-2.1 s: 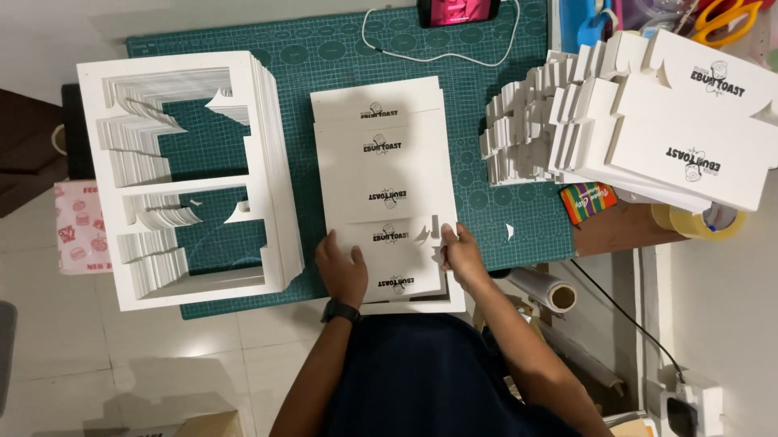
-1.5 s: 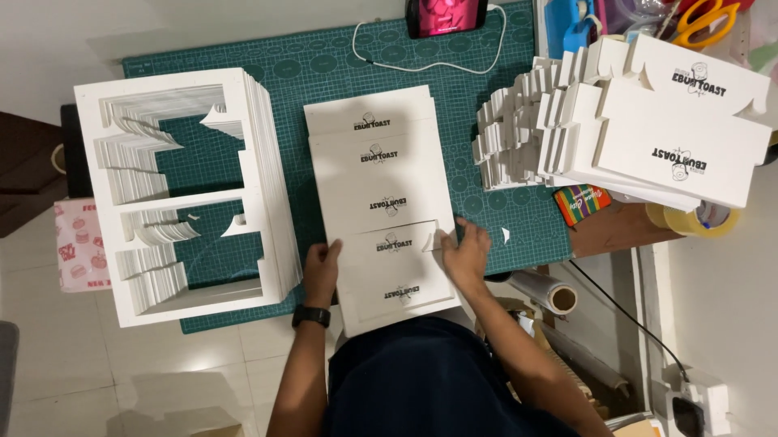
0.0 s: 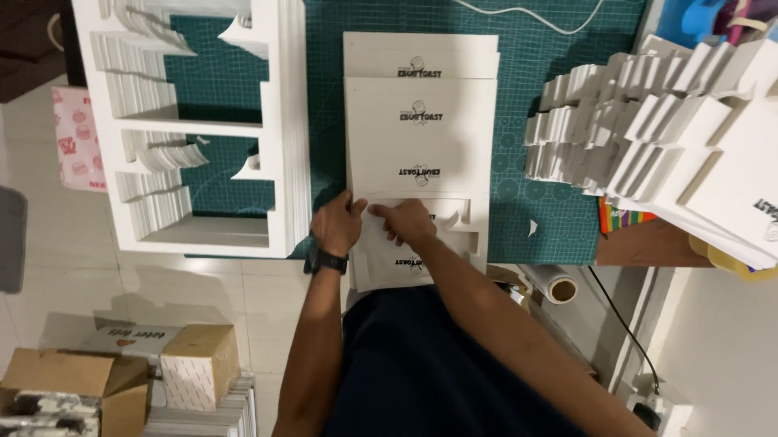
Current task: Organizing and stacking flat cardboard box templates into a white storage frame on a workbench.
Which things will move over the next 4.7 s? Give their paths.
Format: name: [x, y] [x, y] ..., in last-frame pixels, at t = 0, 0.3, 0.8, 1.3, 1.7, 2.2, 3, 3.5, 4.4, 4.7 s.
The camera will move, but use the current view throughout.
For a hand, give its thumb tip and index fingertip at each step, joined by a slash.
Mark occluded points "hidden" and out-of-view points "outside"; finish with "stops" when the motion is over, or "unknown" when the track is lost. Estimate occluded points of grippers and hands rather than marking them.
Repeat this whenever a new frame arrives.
left hand: [365, 200]/[354, 212] [374, 182]/[350, 184] [365, 190]/[358, 193] [376, 218]/[346, 205] [366, 228]/[349, 216] [367, 228]/[351, 229] [371, 223]/[370, 233] [367, 222]/[366, 232] [370, 225]/[371, 233] [375, 229]/[369, 242]

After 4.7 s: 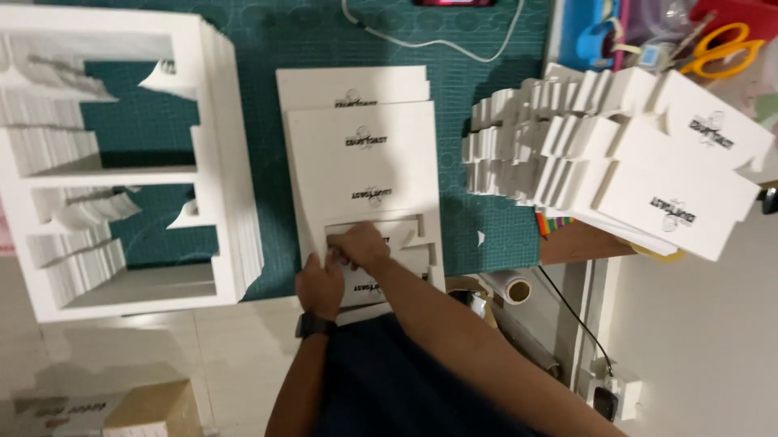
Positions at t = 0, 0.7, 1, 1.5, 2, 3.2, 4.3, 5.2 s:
bunch of white die-cut cardboard sheets: [367, 211] [367, 209] [363, 211] [364, 209] [381, 219] [373, 223] [384, 231] [389, 232]
bundle of flat Ebun Toast box templates: [374, 263] [370, 265] [370, 268] [372, 262] [378, 263] [378, 263] [376, 263] [777, 368]
left hand: [330, 256]/[325, 270] [329, 255]/[322, 266] [324, 253]/[320, 255] [328, 252]/[309, 258] [348, 255]/[353, 266] [329, 249]/[328, 260] [403, 310]/[403, 300] [406, 324]/[402, 318]
right hand: [320, 243]/[337, 254] [324, 240]/[342, 254] [328, 239]/[341, 257] [338, 242]/[344, 255] [452, 233]/[453, 228] [438, 285]/[443, 281] [413, 293]/[411, 295] outside

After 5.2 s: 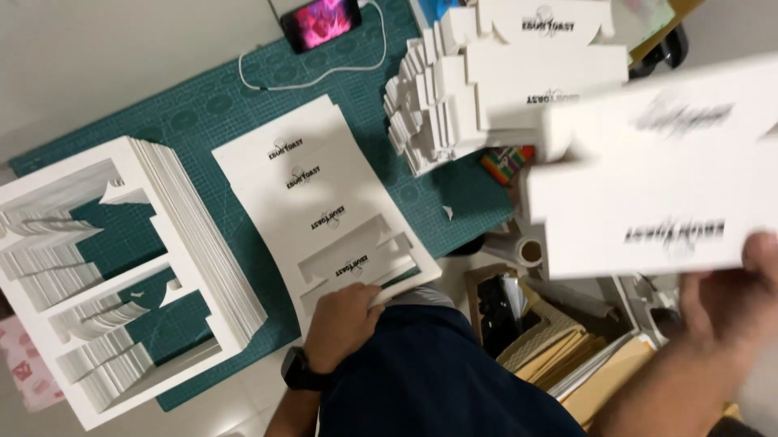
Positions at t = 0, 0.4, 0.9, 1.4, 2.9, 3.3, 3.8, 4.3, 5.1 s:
bunch of white die-cut cardboard sheets: [334, 233] [332, 228] [268, 205] [307, 239] [324, 216] [320, 213] [319, 218] [321, 216] [316, 211]
bundle of flat Ebun Toast box templates: [666, 176] [563, 54] [550, 68] stops
left hand: [382, 306]/[381, 304] [379, 302]/[378, 304] [263, 216]/[271, 188] outside/[263, 223] [304, 283]/[291, 285] [310, 286]/[293, 289] [311, 297]/[294, 298] [316, 298]/[303, 304] [286, 254]/[272, 267]
right hand: [752, 240]/[754, 182] [611, 90]/[598, 90] [582, 172]/[583, 173] [395, 243]/[386, 217] [383, 222]/[394, 224] [368, 241]/[373, 242] [315, 302]/[338, 298] [308, 301]/[328, 298] [297, 269]/[324, 289]

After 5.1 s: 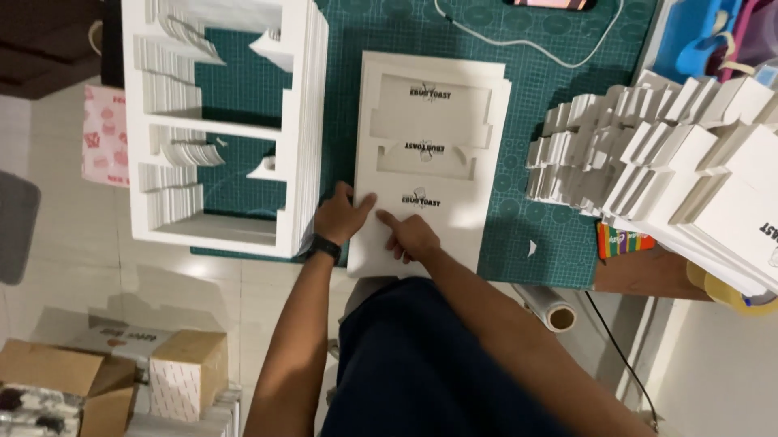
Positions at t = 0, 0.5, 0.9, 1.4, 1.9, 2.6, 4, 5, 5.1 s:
left hand: [376, 195]/[352, 195] [376, 194]/[358, 203] [382, 194]/[364, 187] [377, 191]/[369, 192] [371, 201]/[356, 194] [364, 225]/[349, 220] [465, 210]/[416, 162] [467, 207]/[399, 162] [465, 206]/[399, 160]
right hand: [378, 215]/[387, 247] [374, 209]/[384, 243] [375, 206]/[387, 230] [375, 202]/[384, 226] [375, 223]/[384, 235] [376, 224]/[384, 232] [471, 205]/[480, 198] [471, 204]/[467, 193] [472, 214]/[466, 201]

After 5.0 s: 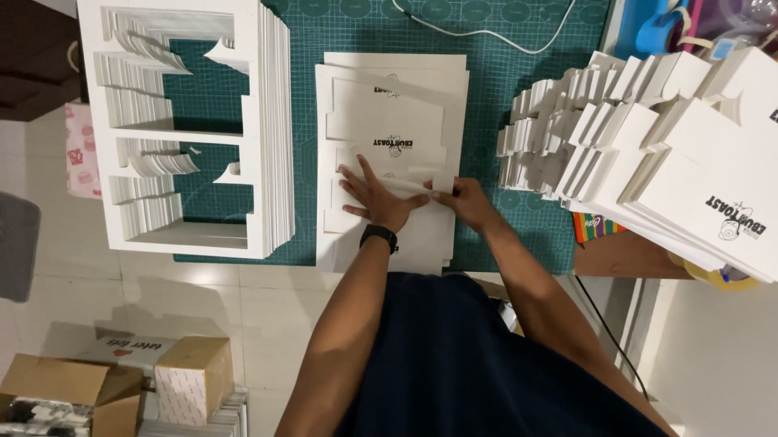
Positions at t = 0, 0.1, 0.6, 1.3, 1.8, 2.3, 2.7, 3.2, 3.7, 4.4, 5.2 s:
bunch of white die-cut cardboard sheets: [389, 172] [390, 172] [373, 165] [379, 165] [385, 174] [381, 171] [382, 179] stops
left hand: [428, 198]/[357, 157] [427, 197]/[357, 155] [423, 191]/[361, 157] [401, 213]/[374, 169] [426, 229]/[389, 165] [367, 263]/[362, 264] [367, 264]/[372, 273] [367, 262]/[363, 257] [368, 265]/[368, 268] [416, 276]/[416, 206] [420, 278]/[420, 207]
right hand: [430, 194]/[428, 184] [432, 204]/[427, 191] [420, 223]/[431, 221] [425, 235]/[428, 229] [431, 250]/[444, 248] [440, 263]/[454, 255] [382, 264]/[379, 216] [384, 264]/[368, 203] [386, 248]/[389, 219] [434, 265]/[430, 274] [418, 248]/[435, 260]

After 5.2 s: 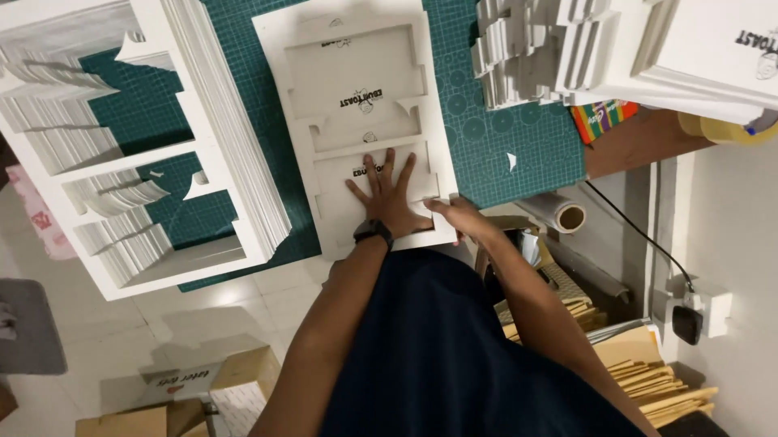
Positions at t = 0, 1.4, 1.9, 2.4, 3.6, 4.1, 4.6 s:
bunch of white die-cut cardboard sheets: [365, 140] [355, 126] [362, 144] stops
left hand: [434, 229]/[411, 155] [415, 221]/[408, 151] [408, 212]/[408, 154] [414, 208]/[417, 177] [414, 207]/[414, 199] [414, 203]/[413, 200] [405, 181]/[377, 157]
right hand: [422, 199]/[443, 206] [420, 204]/[447, 226] [416, 207]/[439, 234] [425, 206]/[431, 223] [422, 204]/[423, 219] [418, 205]/[428, 206] [423, 207]/[425, 212]

